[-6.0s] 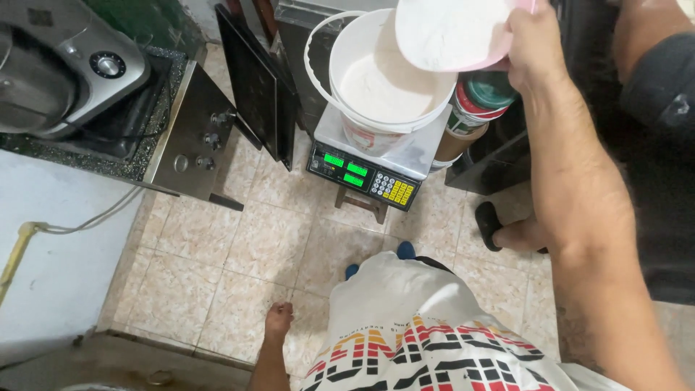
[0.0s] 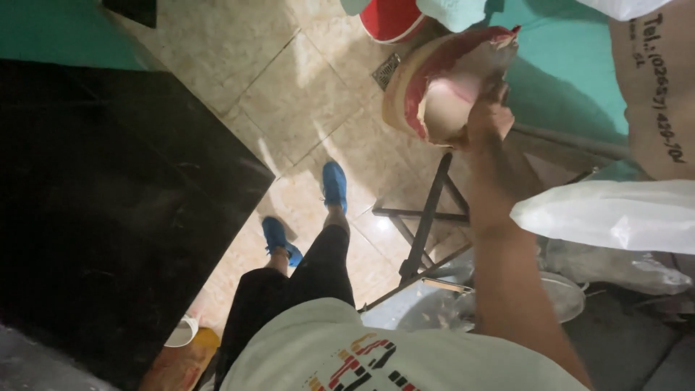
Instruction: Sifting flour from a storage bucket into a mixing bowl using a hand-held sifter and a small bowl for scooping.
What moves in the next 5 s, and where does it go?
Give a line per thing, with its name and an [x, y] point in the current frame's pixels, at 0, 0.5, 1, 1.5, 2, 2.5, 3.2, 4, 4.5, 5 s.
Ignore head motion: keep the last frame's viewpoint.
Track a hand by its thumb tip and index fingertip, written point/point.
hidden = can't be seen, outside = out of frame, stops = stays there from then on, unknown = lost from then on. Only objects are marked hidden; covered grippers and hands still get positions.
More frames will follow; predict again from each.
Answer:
pink plastic bowl: [454, 100] [447, 114] [425, 226] outside outside outside outside outside outside outside
white plastic bucket with handle: hidden hidden hidden [183, 359] outside outside outside stops
metal sieve with wooden handle: [548, 298] [548, 298] [548, 298] [548, 298] [548, 298] [548, 298] [548, 298] [539, 358] outside [479, 390]
right hand: [477, 109]/[495, 80] [472, 119]/[492, 101] [415, 252]/[441, 245] outside outside outside outside outside outside outside

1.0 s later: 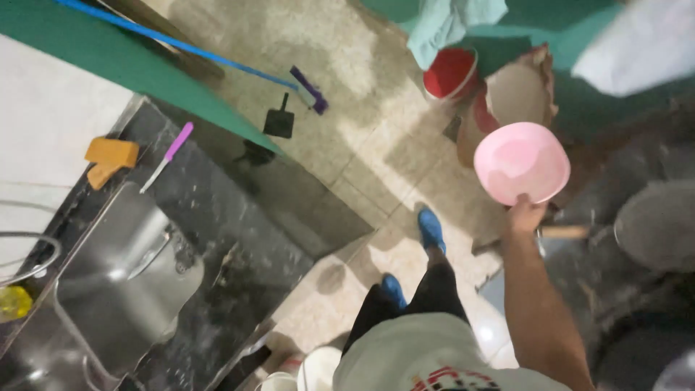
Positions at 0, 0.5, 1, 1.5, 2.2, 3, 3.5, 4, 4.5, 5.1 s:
pink plastic bowl: [521, 164] [472, 337] outside outside outside outside [663, 357] [603, 326] [571, 317] [570, 322]
white plastic bucket with handle: hidden [319, 360] outside outside [579, 331] stops
metal sieve with wooden handle: [660, 225] [660, 225] [660, 225] [660, 225] [660, 225] [670, 180] [589, 204] [618, 211] [616, 214] [632, 225]
right hand: [520, 190]/[543, 179] [499, 369]/[491, 346] outside outside outside outside outside/[664, 356] [601, 367]/[621, 336] [612, 320]/[607, 311] [621, 358]/[621, 345]

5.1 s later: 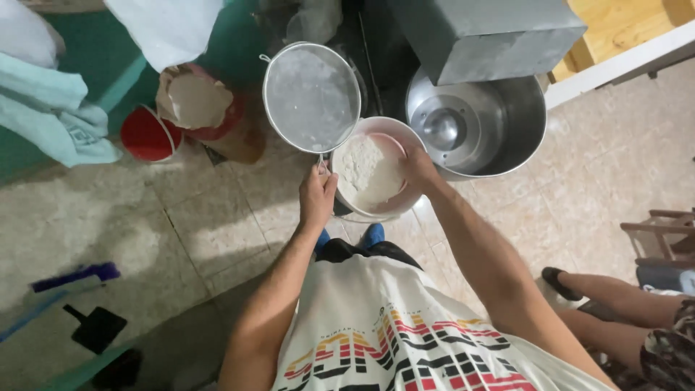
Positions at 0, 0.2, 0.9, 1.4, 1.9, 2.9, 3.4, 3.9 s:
pink plastic bowl: [371, 169] [381, 166] [406, 162] [424, 147] [436, 145] [561, 119] [525, 106] [488, 113]
metal sieve with wooden handle: [312, 98] [308, 97] [272, 108] [319, 150] [347, 168] [507, 129] [507, 123] [488, 133]
left hand: [336, 171]/[328, 162] [331, 173]/[321, 170] [304, 194]/[301, 189] [348, 229]/[342, 219] [365, 254]/[356, 242] [486, 192]/[479, 190] [494, 174]/[487, 178] [481, 177]/[476, 175]
right hand: [401, 153]/[397, 147] [411, 155]/[406, 147] [441, 154]/[430, 136] [459, 138]/[442, 114] [469, 135]/[447, 122] [599, 121]/[582, 111] [556, 95]/[550, 71] [518, 117]/[510, 93]

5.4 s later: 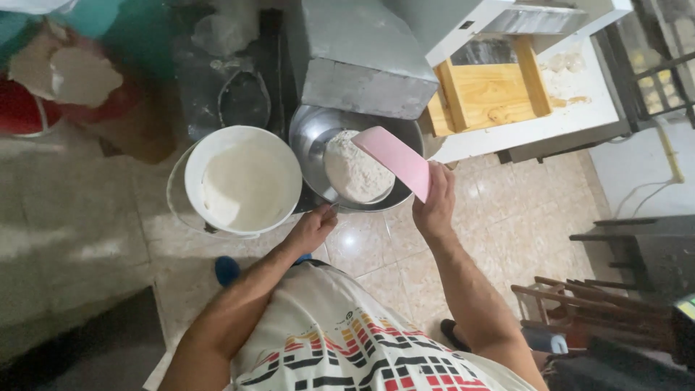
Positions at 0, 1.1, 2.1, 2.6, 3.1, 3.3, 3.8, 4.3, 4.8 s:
pink plastic bowl: [393, 161] [251, 180] stops
metal sieve with wooden handle: [358, 167] [372, 160] [375, 163] [381, 160] stops
left hand: [337, 219]/[335, 215] [357, 222]/[353, 220] [242, 204]/[238, 192] [230, 184]/[219, 174] [236, 184]/[227, 177] stops
right hand: [419, 182]/[429, 162] [378, 200]/[367, 199] [405, 191]/[411, 178] [414, 182]/[419, 168] [415, 181]/[419, 168] [414, 181]/[419, 167] [414, 179]/[419, 166] stops

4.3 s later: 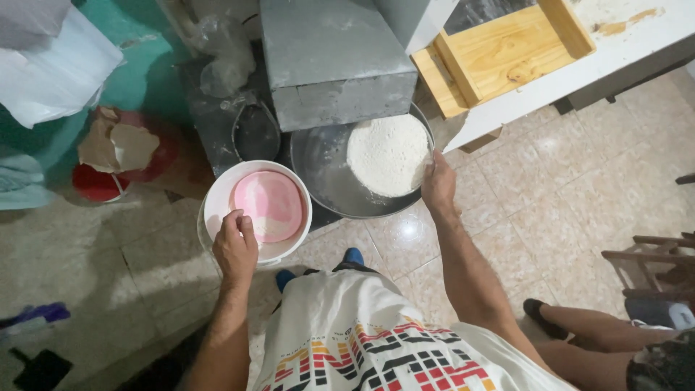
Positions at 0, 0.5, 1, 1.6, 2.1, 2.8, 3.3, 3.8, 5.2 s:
metal sieve with wooden handle: [389, 154] [386, 156] [391, 154] [393, 152] [379, 157] [375, 155] [375, 158] [374, 150] [387, 150]
left hand: [245, 219]/[241, 213] [246, 219]/[242, 212] [245, 217]/[242, 211] [263, 217]/[261, 213] [338, 174]/[334, 178] [352, 190]/[347, 201] [351, 182]/[349, 190] [307, 215]/[309, 217] [294, 222]/[300, 226]
right hand: [429, 165]/[432, 151] [428, 162]/[431, 148] [433, 160]/[436, 147] [432, 161]/[434, 149] [424, 159]/[423, 144] [413, 136]/[412, 136] [416, 131]/[412, 132] [418, 129]/[415, 129] [428, 128]/[425, 130]

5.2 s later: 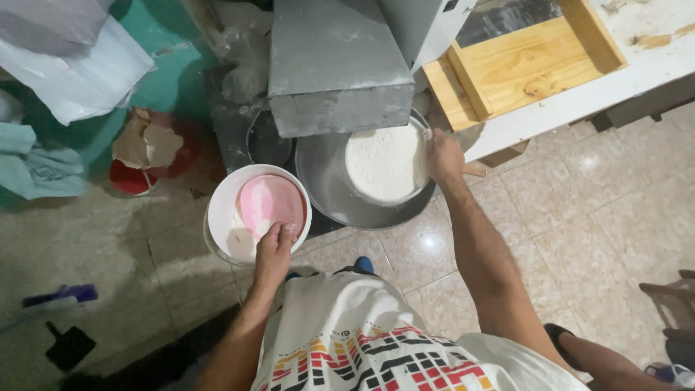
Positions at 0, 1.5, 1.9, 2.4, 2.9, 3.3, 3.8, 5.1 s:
metal sieve with wooden handle: [388, 162] [392, 164] [389, 159] [383, 167] [363, 171] [389, 162] [385, 167] [384, 168]
left hand: [287, 228]/[293, 233] [252, 230]/[259, 229] [291, 219]/[294, 217] [341, 190]/[336, 194] [326, 186]/[328, 202] [311, 160]/[308, 161] [334, 158]/[324, 164] [323, 155]/[319, 160]
right hand: [429, 141]/[428, 143] [436, 145]/[434, 147] [433, 147]/[432, 142] [426, 152]/[427, 151] [419, 182]/[413, 181] [429, 201]/[425, 194] [418, 206]/[418, 209] [413, 206]/[417, 217]

